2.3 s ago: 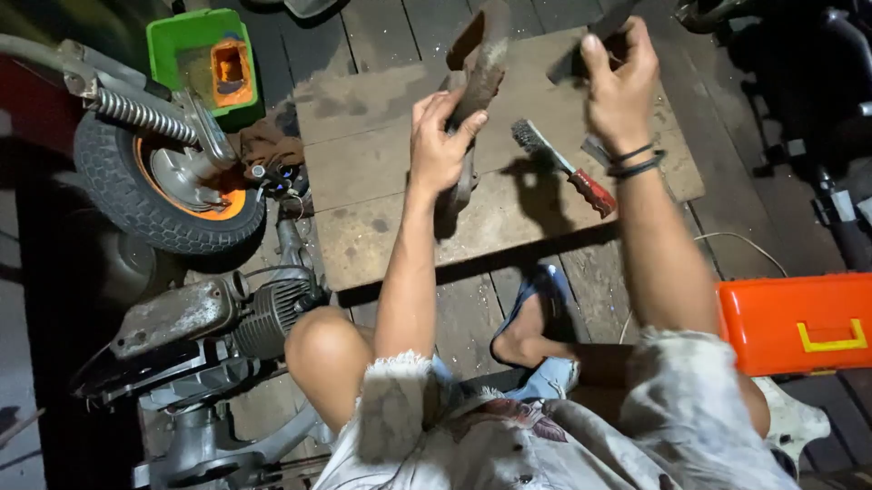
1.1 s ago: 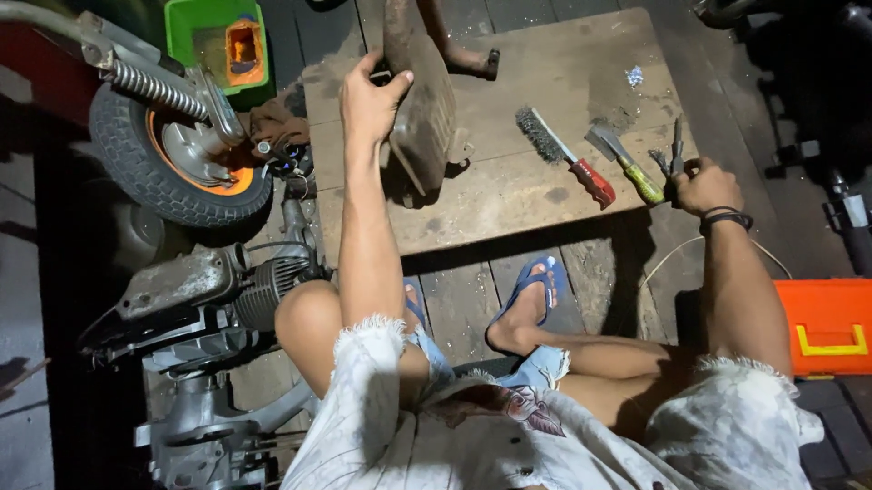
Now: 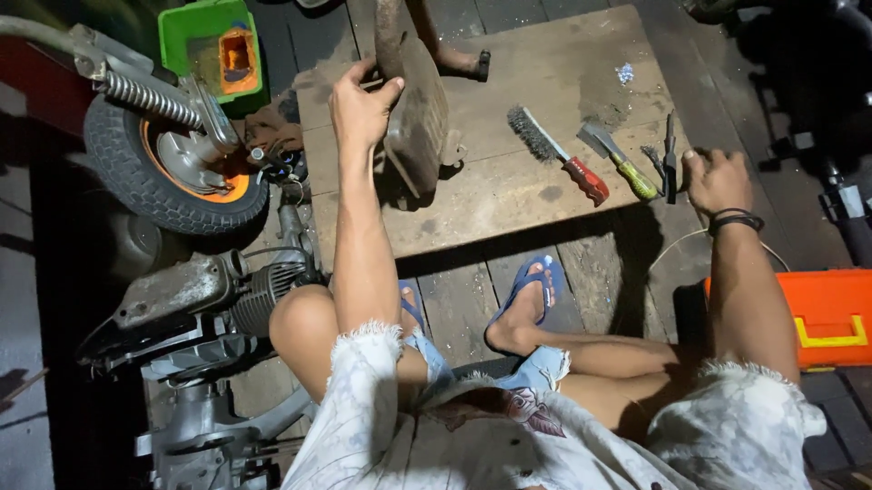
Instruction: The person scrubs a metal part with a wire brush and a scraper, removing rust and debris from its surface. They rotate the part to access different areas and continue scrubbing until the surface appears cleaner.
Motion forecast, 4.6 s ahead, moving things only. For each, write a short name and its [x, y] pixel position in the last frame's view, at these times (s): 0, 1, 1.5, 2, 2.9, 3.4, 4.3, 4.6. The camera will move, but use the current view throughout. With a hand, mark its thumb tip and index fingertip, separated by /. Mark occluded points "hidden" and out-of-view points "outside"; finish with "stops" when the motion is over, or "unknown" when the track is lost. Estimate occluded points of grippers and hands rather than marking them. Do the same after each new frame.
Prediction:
red-handled wire brush: [559, 152] [559, 152] [559, 152] [558, 151] [542, 138] [536, 134] [554, 133] [537, 110]
left hand: [398, 79]/[380, 59] [407, 81]/[387, 64] [407, 82]/[391, 64] [391, 78]/[374, 57] [403, 82]/[391, 65] [401, 82]/[389, 63] [410, 112]/[381, 71] [420, 119]/[381, 70]
right hand: [690, 152]/[705, 157] [625, 139]/[642, 121] [604, 153]/[613, 135] [575, 174]/[585, 161] [534, 146]/[551, 123] [535, 148]/[541, 129] [530, 151]/[560, 131] [535, 110]/[535, 109]

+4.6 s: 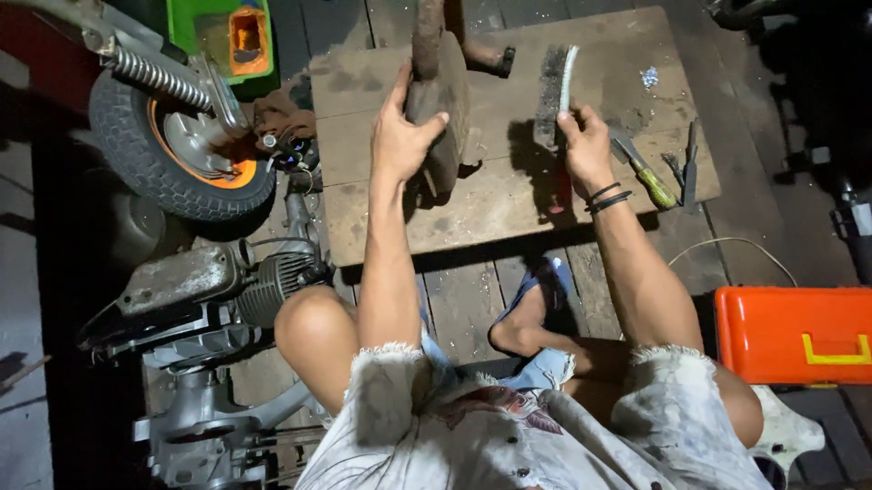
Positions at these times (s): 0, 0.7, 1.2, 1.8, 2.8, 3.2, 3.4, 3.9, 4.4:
rusty exhaust muffler with curved pipe: [439, 95] [471, 86] [469, 93] [473, 80] [473, 86] [464, 70] [458, 82] [454, 90] [453, 91]
red-handled wire brush: [561, 112] [476, 113] [508, 127] [459, 111] [521, 120] [471, 101] [539, 112] [591, 128] [589, 136]
left hand: [443, 115]/[405, 61] [481, 150]/[454, 105] [481, 158]/[446, 92] [491, 148]/[466, 111] [483, 155]/[453, 92] [472, 154]/[458, 136] [466, 145]/[435, 89] [463, 143]/[431, 85] [463, 138]/[430, 83]
right hand: [560, 111]/[559, 111] [491, 122]/[489, 108] [523, 137]/[521, 121] [481, 119]/[466, 102] [538, 133]/[532, 126] [498, 113]/[488, 104] [566, 120]/[558, 121] [590, 134]/[605, 128] [585, 144]/[602, 131]

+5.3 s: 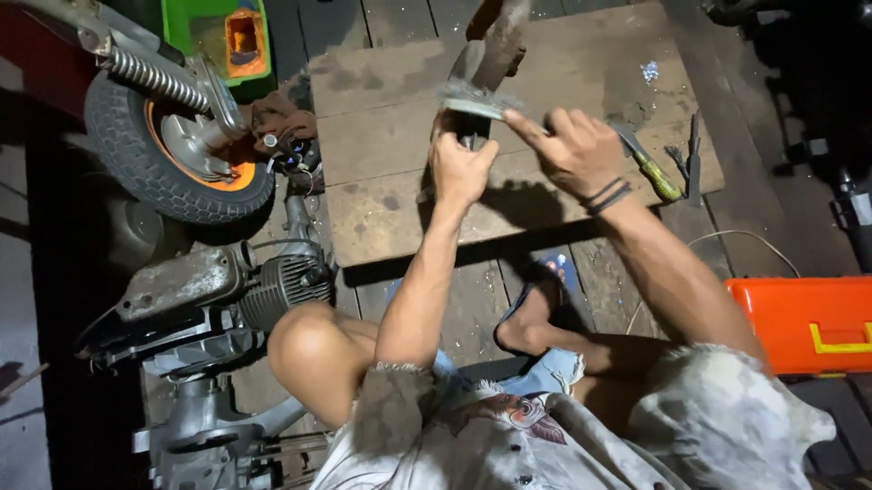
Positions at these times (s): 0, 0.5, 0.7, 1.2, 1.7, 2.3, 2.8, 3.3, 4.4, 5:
rusty exhaust muffler with curved pipe: [477, 76] [472, 75] [475, 55] [489, 91] [502, 96] [512, 114] [522, 132] [479, 73] [467, 72] [468, 64]
red-handled wire brush: [496, 112] [545, 109] [489, 96] [643, 70] [622, 71] [581, 49] [540, 28] [616, 60] [498, 107] [482, 140]
left hand: [494, 145]/[479, 151] [483, 144]/[450, 84] [487, 140]/[466, 110] [503, 157]/[472, 92] [526, 175]/[501, 116] [478, 96]/[433, 62] [481, 67]/[452, 63] [447, 43]/[411, 38] [409, 16]/[395, 48] [396, 13]/[393, 20]
right hand: [547, 130]/[514, 117] [585, 130]/[557, 115] [543, 122]/[507, 107] [640, 93]/[650, 71] [580, 68]/[624, 45] unknown

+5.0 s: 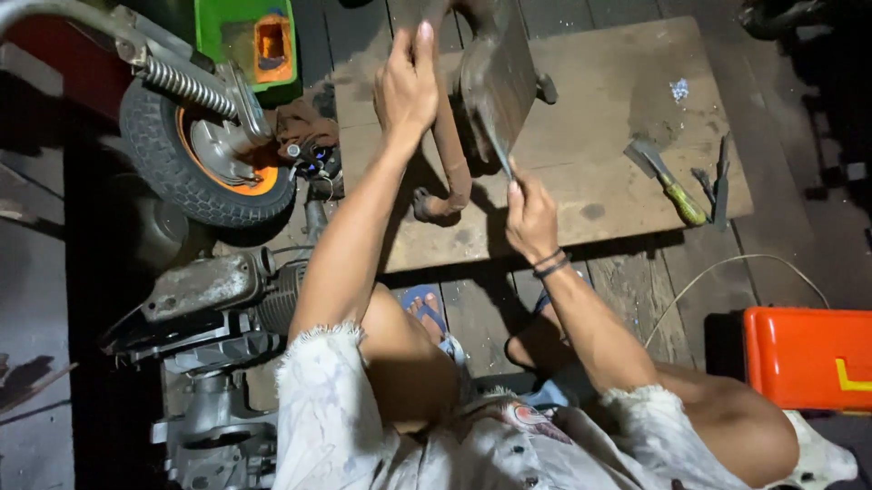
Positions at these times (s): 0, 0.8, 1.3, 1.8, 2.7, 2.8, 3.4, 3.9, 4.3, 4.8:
red-handled wire brush: [501, 155] [488, 143] [483, 130] [483, 133] [486, 133] [494, 170] [486, 138] [498, 128] [532, 136] [537, 137]
left hand: [420, 32]/[417, 35] [421, 28]/[413, 23] [424, 28]/[421, 51] [421, 26]/[415, 53] [426, 26]/[418, 51] [426, 29]/[419, 38] [426, 28]/[410, 55] [426, 27]/[417, 49] [425, 28]/[417, 26] [423, 22]/[415, 46]
right hand: [513, 179]/[510, 159] [498, 171]/[497, 159] [489, 157]/[490, 135] [490, 166]/[492, 142] [494, 167]/[497, 148] [501, 197]/[502, 179] [497, 171]/[499, 149] [514, 157]/[510, 133] [542, 162]/[538, 141] [549, 156]/[547, 136]

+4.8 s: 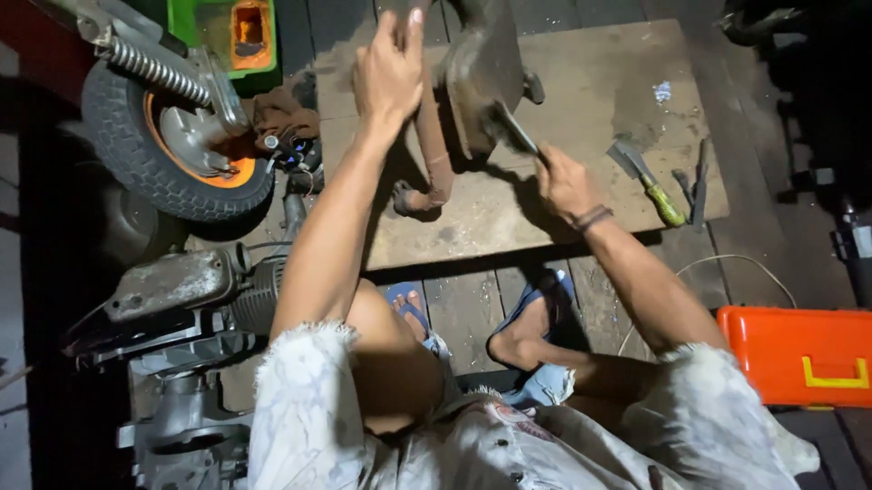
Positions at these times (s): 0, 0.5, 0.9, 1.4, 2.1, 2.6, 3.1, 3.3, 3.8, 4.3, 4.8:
red-handled wire brush: [526, 142] [517, 158] [536, 159] [531, 144] [530, 107] [533, 85] [529, 79] [533, 104] [546, 119] [538, 109] [629, 43]
left hand: [415, 21]/[406, 45] [421, 22]/[410, 50] [432, 12]/outside [429, 15]/outside [431, 15]/outside [439, 19]/outside [432, 19]/outside [429, 16]/outside [428, 13]/outside [427, 15]/outside [426, 22]/outside
right hand: [537, 161]/[536, 140] [539, 175]/[531, 161] [549, 180]/[549, 169] [541, 166]/[539, 156] [537, 132]/[539, 121] [531, 117]/[534, 109] [534, 114]/[536, 105] [540, 124]/[542, 111] [557, 136]/[561, 126] [550, 125]/[551, 110] [619, 79]/[643, 67]

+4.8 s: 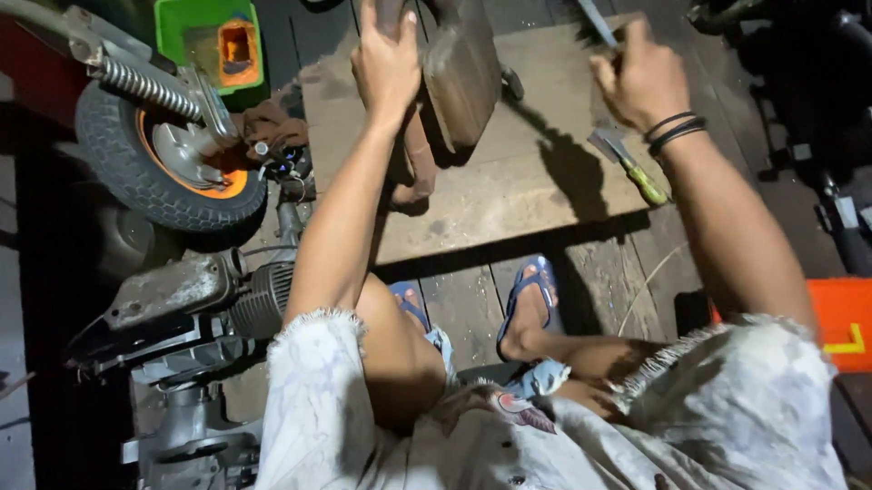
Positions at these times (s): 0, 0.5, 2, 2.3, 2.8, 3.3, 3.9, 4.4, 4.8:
rusty exhaust muffler with curved pipe: [456, 71] [455, 96] [487, 61] [487, 61] [458, 78] stops
red-handled wire brush: [602, 30] [576, 139] [551, 180] stops
small dark metal blade: [668, 164] [668, 164] [668, 164] [663, 158] [646, 77] [477, 40] [481, 48] [470, 39] [480, 30]
left hand: [405, 16]/outside [407, 59]/[385, 32] [556, 158]/[548, 145] [545, 162]/[542, 147] [425, 32]/[395, 1] [432, 58]/[402, 40] [436, 62]/[410, 45] [430, 60]/[407, 46] [436, 61]/[415, 47]
right hand: [595, 60]/[617, 48] [587, 168]/[601, 155] [692, 163]/[695, 164] [679, 165]/[681, 163] [637, 82]/[650, 84] [479, 51]/[496, 39] [482, 58]/[499, 53] [475, 55]/[487, 57] [480, 46]/[488, 47]

